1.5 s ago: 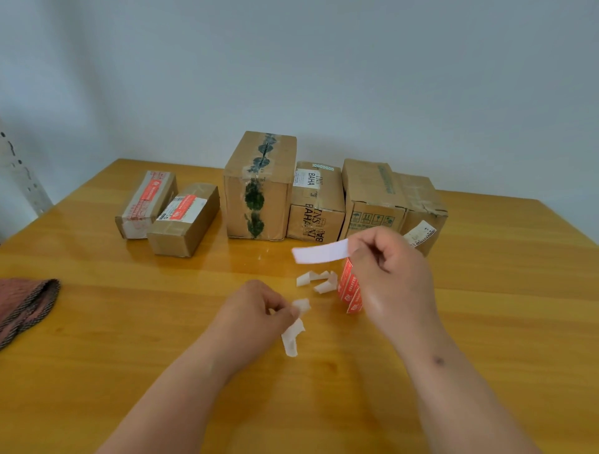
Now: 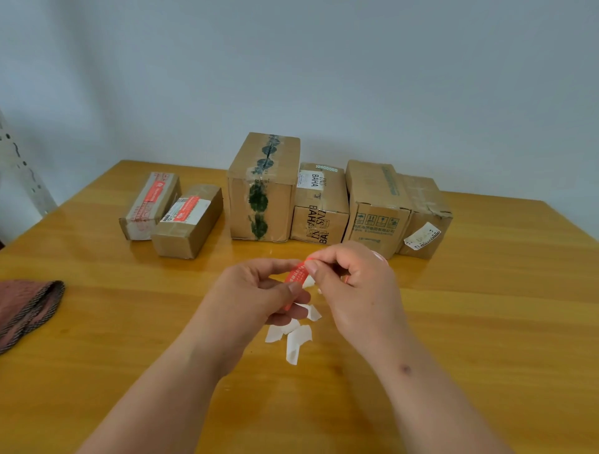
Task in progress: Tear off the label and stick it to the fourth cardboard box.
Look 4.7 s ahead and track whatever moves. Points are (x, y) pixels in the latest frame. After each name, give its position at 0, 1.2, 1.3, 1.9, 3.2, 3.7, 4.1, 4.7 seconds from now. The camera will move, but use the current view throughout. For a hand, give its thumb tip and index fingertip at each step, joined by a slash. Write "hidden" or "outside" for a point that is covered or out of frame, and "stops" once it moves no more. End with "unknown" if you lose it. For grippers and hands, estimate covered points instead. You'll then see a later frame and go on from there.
large cardboard box with green-patterned tape: (265, 187) (265, 187) (265, 177) (233, 226) (251, 257) stops
red sticker label: (297, 278) (265, 186) (261, 189) (231, 267) (249, 210) (255, 215) stops
left hand: (303, 281)/(307, 265) (244, 170)/(232, 155) (238, 170)/(237, 163) (234, 224)/(177, 200) (228, 214)/(221, 225) (232, 214)/(220, 223) (231, 216)/(213, 223) (233, 220)/(216, 220)
right hand: (308, 259)/(301, 265) (280, 167)/(277, 172) (277, 170)/(275, 177) (247, 234)/(246, 247) (263, 185)/(259, 194) (270, 193)/(266, 198) (268, 195)/(265, 200) (267, 198)/(267, 203)

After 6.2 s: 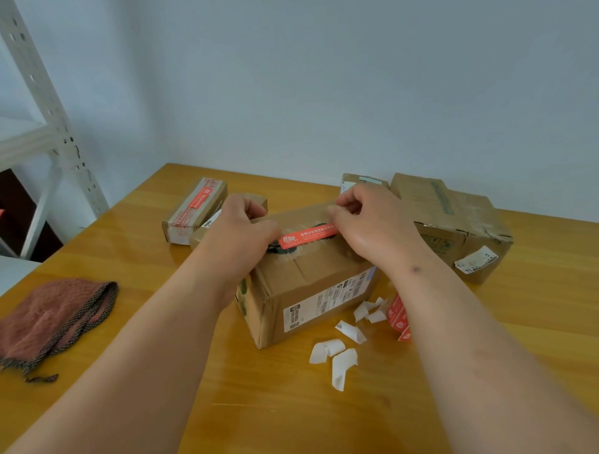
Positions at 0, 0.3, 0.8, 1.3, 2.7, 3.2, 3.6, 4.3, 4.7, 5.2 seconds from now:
large cardboard box with green-patterned tape: (304, 276) (304, 276) (310, 275) (296, 282) (291, 257) stops
roll of red labels: (399, 317) (399, 317) (399, 317) (399, 317) (428, 314) (431, 311) (431, 309) (430, 310) (427, 312) (426, 313)
left hand: (281, 222)/(269, 208) (268, 221)/(265, 204) (296, 339)/(276, 220) (202, 212)/(228, 264) (392, 289)/(402, 278) (418, 315)/(421, 321) (420, 312)/(422, 321) (408, 306)/(414, 325) stops
right hand: (330, 205)/(331, 201) (345, 207)/(328, 202) (329, 235)/(341, 203) (359, 289)/(348, 195) (426, 319)/(428, 313) (407, 325)/(415, 321) (413, 317)/(419, 316) (406, 316)/(414, 313) (411, 320)/(420, 321) (410, 322)/(423, 323)

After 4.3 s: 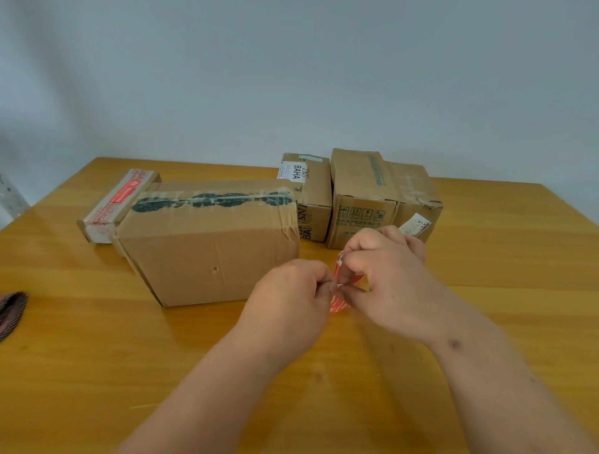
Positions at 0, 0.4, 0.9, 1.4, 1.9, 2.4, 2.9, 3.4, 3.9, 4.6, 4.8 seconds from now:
red sticker label: hidden hidden hidden (331, 289) (327, 290) (328, 286) (327, 284) (326, 280) (325, 274) (315, 269) (313, 268)
roll of red labels: (343, 282) (342, 284) (341, 285) (344, 283) (344, 286) (348, 283) (350, 284) (348, 285) (349, 286) (353, 285) (355, 288)
left hand: (332, 280)/(334, 299) (334, 278)/(334, 298) (331, 277)/(335, 297) (337, 276)/(337, 292) (333, 266)/(334, 286) (334, 273)/(332, 290) (332, 264)/(334, 282) (331, 273)/(328, 285) (327, 275)/(321, 289) (317, 267)/(317, 276) (316, 265)/(316, 272)
right hand: (333, 290)/(340, 286) (338, 294)/(345, 293) (337, 296)/(348, 295) (333, 288)/(345, 283) (330, 291)/(342, 287) (323, 295)/(332, 282) (324, 294)/(335, 283) (324, 295)/(334, 287) (327, 293)/(336, 285) (343, 299)/(350, 297) (345, 310)/(356, 306)

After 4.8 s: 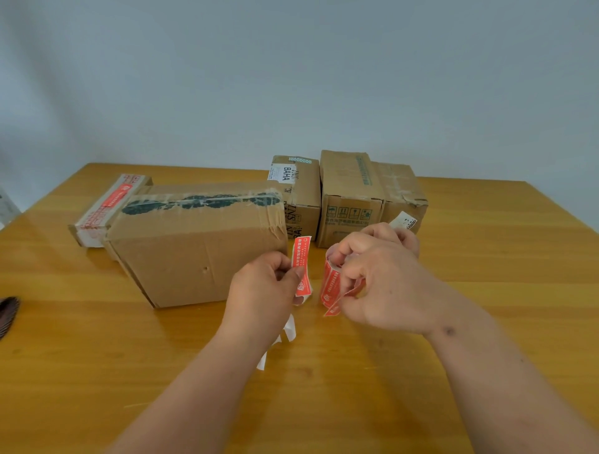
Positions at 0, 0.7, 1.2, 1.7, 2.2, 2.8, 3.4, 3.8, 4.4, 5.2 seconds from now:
red sticker label: (301, 266) (290, 271) (279, 282) (282, 282) (279, 285) (246, 257) (208, 225) (226, 260) (212, 259) (191, 195)
roll of red labels: (337, 282) (299, 308) stops
white backing paper strip: hidden hidden hidden hidden hidden (283, 297) (303, 299) (298, 291) stops
left hand: (304, 263)/(304, 270) (299, 258)/(292, 259) (284, 273)/(285, 273) (283, 276)/(288, 274) (277, 278)/(279, 275) (260, 266)/(271, 281) (170, 237)/(183, 239) (185, 271)/(209, 263) (195, 270)/(206, 262) (176, 187)/(179, 177)
right hand: (333, 306)/(343, 301) (302, 253)/(307, 274) (289, 273)/(286, 294) (291, 282)/(283, 297) (286, 280)/(281, 297) (286, 285)/(291, 305) (289, 269)/(303, 296) (270, 217)/(262, 263) (225, 238)/(221, 237) (210, 175)/(209, 175)

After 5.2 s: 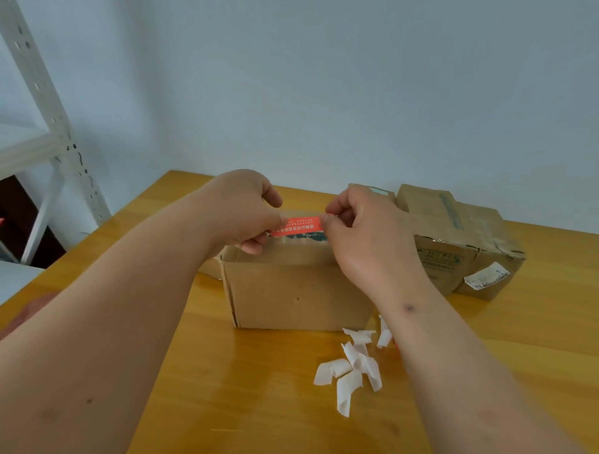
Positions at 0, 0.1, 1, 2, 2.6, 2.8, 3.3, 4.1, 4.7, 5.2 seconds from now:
large cardboard box with green-patterned tape: (298, 273) (298, 273) (298, 273) (298, 273) (298, 273) (298, 273) (298, 273) (298, 273) (301, 295) (310, 276)
red sticker label: (299, 226) (298, 226) (303, 235) (306, 238) (307, 238) (310, 238) (304, 238) (306, 238) (278, 171) (278, 171)
left hand: (284, 216)/(286, 206) (284, 213)/(288, 201) (290, 218)/(289, 211) (289, 213)/(272, 214) (290, 228)/(277, 214) (290, 228)/(277, 217) (290, 212)/(267, 212) (261, 229)/(268, 217) (281, 281)/(296, 242) (268, 237)/(285, 224)
right hand: (323, 210)/(322, 209) (326, 210)/(323, 208) (328, 219)/(322, 207) (332, 215)/(337, 203) (322, 232)/(324, 211) (330, 235)/(325, 216) (314, 216)/(328, 218) (334, 228)/(327, 213) (320, 314)/(323, 234) (292, 291)/(330, 231)

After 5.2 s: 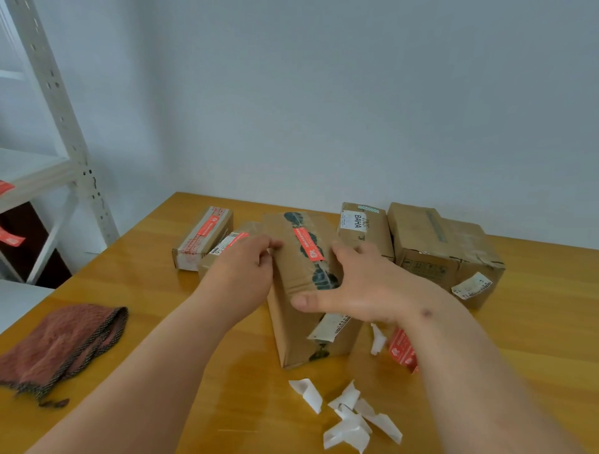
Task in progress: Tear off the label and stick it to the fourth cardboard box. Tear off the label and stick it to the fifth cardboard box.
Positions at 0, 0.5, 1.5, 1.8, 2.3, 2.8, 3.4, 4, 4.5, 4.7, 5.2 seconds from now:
large cardboard box with green-patterned tape: (307, 286) (290, 250) (310, 200) (304, 205) (275, 226) (279, 222) stops
cardboard box with BAHA label: (366, 230) (366, 230) (366, 230) (366, 230) (366, 230) (354, 234) (350, 302) (320, 322) (311, 314) stops
roll of red labels: (404, 348) (404, 348) (404, 348) (404, 348) (404, 348) (404, 348) (404, 348) (426, 335) (428, 346) (432, 347) (431, 342)
left hand: (269, 250)/(285, 238) (283, 228)/(266, 209) (245, 200)/(260, 181) (240, 210)/(241, 198) (250, 219)/(248, 227) (281, 228)/(272, 203) (317, 288)/(320, 268) (353, 311)/(350, 285) (411, 358)/(409, 334) (426, 367)/(416, 346) (416, 355)/(415, 360)
right hand: (291, 296)/(324, 245) (289, 260)/(310, 221) (378, 197)/(332, 220) (322, 194)/(356, 199) (275, 237)/(293, 205) (327, 265)/(337, 235) (329, 311)/(341, 294) (423, 334)/(408, 285) (424, 305)/(435, 319) (454, 318)/(441, 309) (426, 360)/(425, 352)

